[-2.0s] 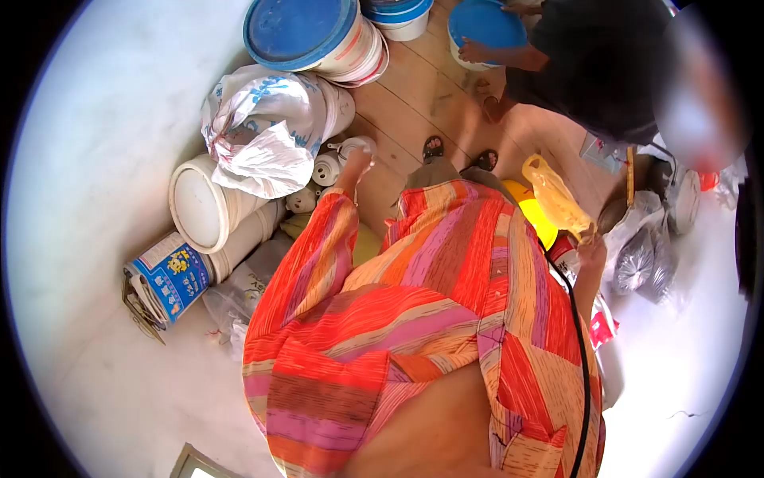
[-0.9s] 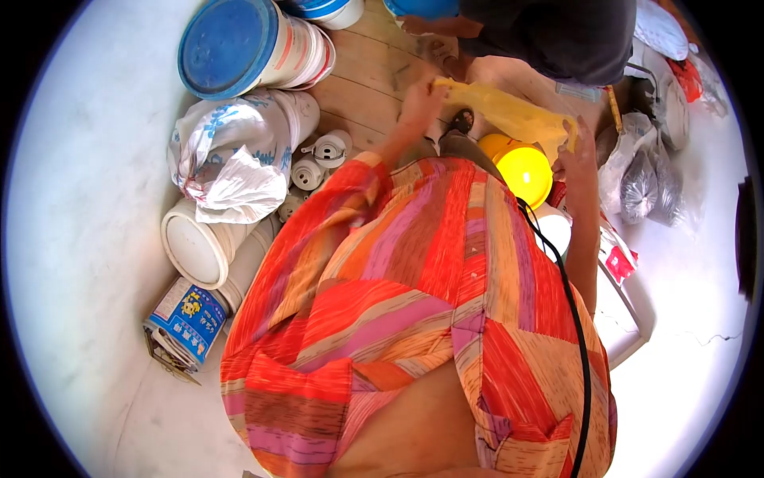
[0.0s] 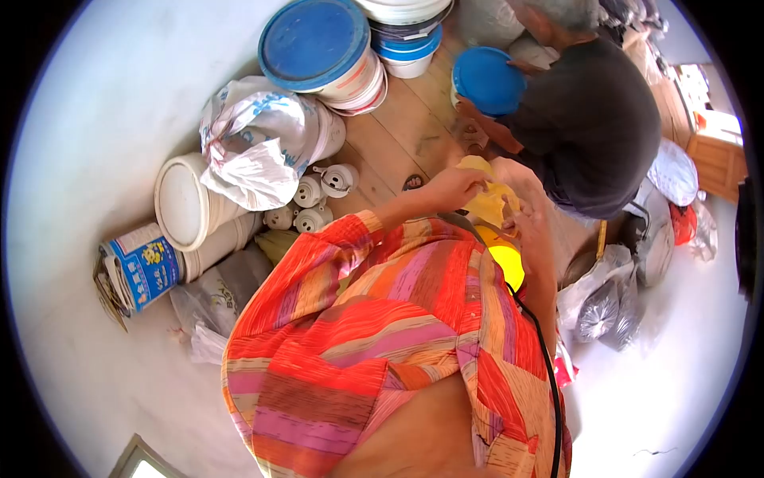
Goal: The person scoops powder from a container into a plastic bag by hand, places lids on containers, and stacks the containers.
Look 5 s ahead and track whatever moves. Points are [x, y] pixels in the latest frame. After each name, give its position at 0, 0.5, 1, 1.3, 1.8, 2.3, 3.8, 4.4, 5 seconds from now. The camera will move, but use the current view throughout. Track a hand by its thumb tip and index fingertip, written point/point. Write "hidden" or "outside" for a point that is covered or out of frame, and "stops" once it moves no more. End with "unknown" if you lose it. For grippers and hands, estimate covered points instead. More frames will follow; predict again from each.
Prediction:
yellow plastic bag: [491, 198] [491, 203] [488, 211] [472, 181] [465, 225] [444, 179] [479, 179] [500, 193] [536, 233]
left hand: [475, 187]/[485, 179] [476, 191]/[482, 185] [484, 217]/[503, 188] [494, 224]/[513, 192] [469, 208]/[472, 201] [449, 189]/[453, 179] [477, 178]/[481, 170] [515, 218]/[521, 213] [512, 220]/[510, 213]
right hand: [515, 214]/[523, 185] [525, 223]/[533, 199] [531, 225]/[541, 198] [514, 223]/[529, 185] [614, 261]/[634, 233] unknown

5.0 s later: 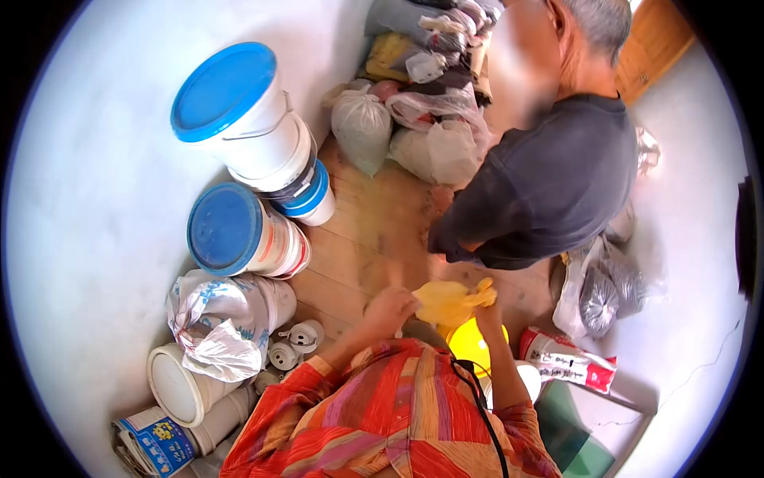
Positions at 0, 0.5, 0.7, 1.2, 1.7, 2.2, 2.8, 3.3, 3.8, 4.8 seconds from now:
yellow plastic bag: [450, 301] [524, 307] [529, 312] [543, 300] [547, 299] [524, 244] [536, 255] [523, 246] hidden hidden
white bucket with bright blue lid: [239, 110] [239, 110] [239, 110] [239, 110] [239, 110] [239, 110] [239, 110] [236, 103] [263, 88] [239, 99]
left hand: [416, 306]/[414, 301] [353, 316]/[353, 312] [356, 321]/[353, 316] [375, 285]/[372, 285] [382, 227]/[384, 225] [341, 248]/[339, 256] [315, 131]/[312, 129] [298, 115]/[298, 112] [259, 32]/[261, 32] [284, 93]/[285, 74]
right hand: [472, 294]/[471, 291] [532, 307]/[532, 304] [537, 310]/[535, 310] [552, 310]/[556, 308] [550, 260]/[556, 258] [544, 242]/[548, 240] [547, 243]/[550, 241] [515, 219]/[518, 218] [507, 214]/[510, 212] [507, 208]/[509, 206]

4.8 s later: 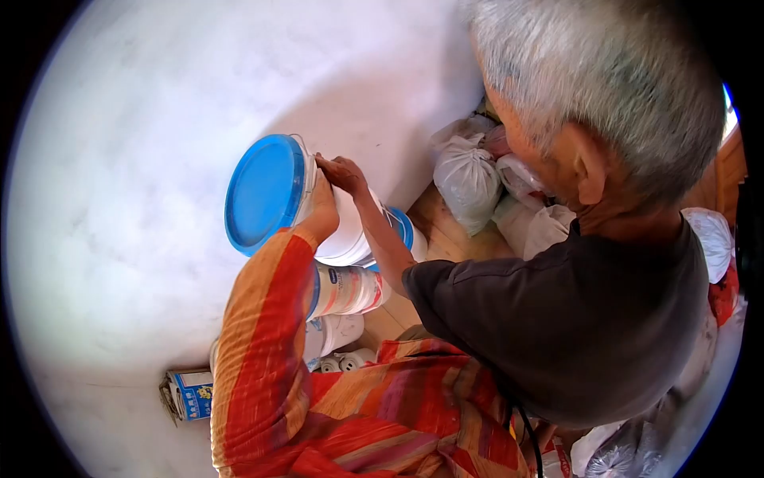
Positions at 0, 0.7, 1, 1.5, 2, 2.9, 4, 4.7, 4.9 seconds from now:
yellow plastic bag: hidden [547, 420] [543, 395] [549, 384] [554, 374] [555, 402] [542, 367] [567, 379] [589, 405]
white bucket with bright blue lid: [286, 198] [283, 199] [292, 202] [290, 198] [269, 201] [297, 199] stops
left hand: [327, 205]/[330, 178] [344, 181]/[337, 176] [388, 268]/[386, 273] [242, 194]/[236, 187] [281, 200]/[291, 183] [386, 252]/[383, 247] [480, 331]/[499, 305] [588, 399]/[600, 391] [608, 424]/[627, 417]
right hand: [557, 367]/[562, 363] [557, 336]/[560, 330] [525, 276]/[526, 269] [554, 298]/[557, 294] [558, 319]/[565, 314] [566, 420]/[572, 417] [548, 366]/[550, 360] [568, 410]/[611, 397] [586, 415]/[611, 400]

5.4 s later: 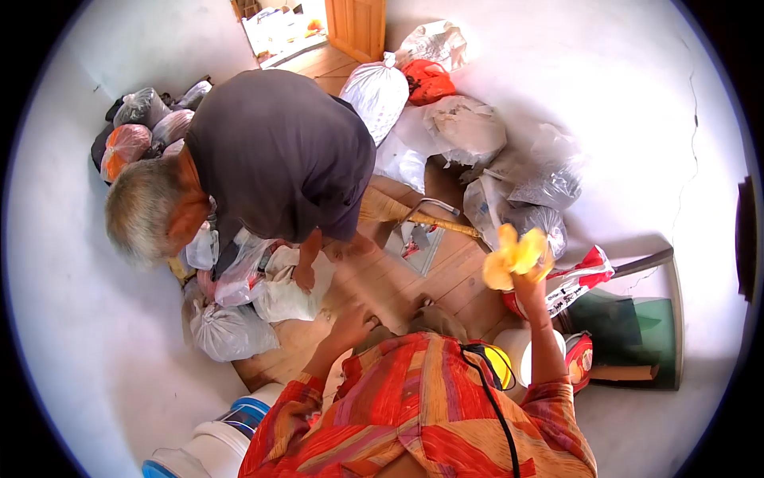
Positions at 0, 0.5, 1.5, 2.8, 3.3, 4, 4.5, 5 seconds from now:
yellow plastic bag: [516, 257] [519, 188] [474, 107] stops
white woven sack: [286, 290] [286, 290] [286, 290] [286, 290] [305, 260] [354, 254] [362, 257] [372, 267]
left hand: [370, 322]/[367, 307] [364, 331]/[362, 334] [430, 322]/[427, 326] [416, 406]/[414, 403] [304, 341]/[288, 361] [365, 307]/[358, 304] [341, 360]/[341, 357] [307, 418]/[307, 415]
right hand: [510, 267]/[517, 255] [514, 184]/[515, 180] [494, 152]/[490, 154] [401, 284]/[396, 283] [343, 281]/[344, 280] [343, 269]/[346, 263] [354, 277]/[350, 267] [383, 285]/[395, 266]

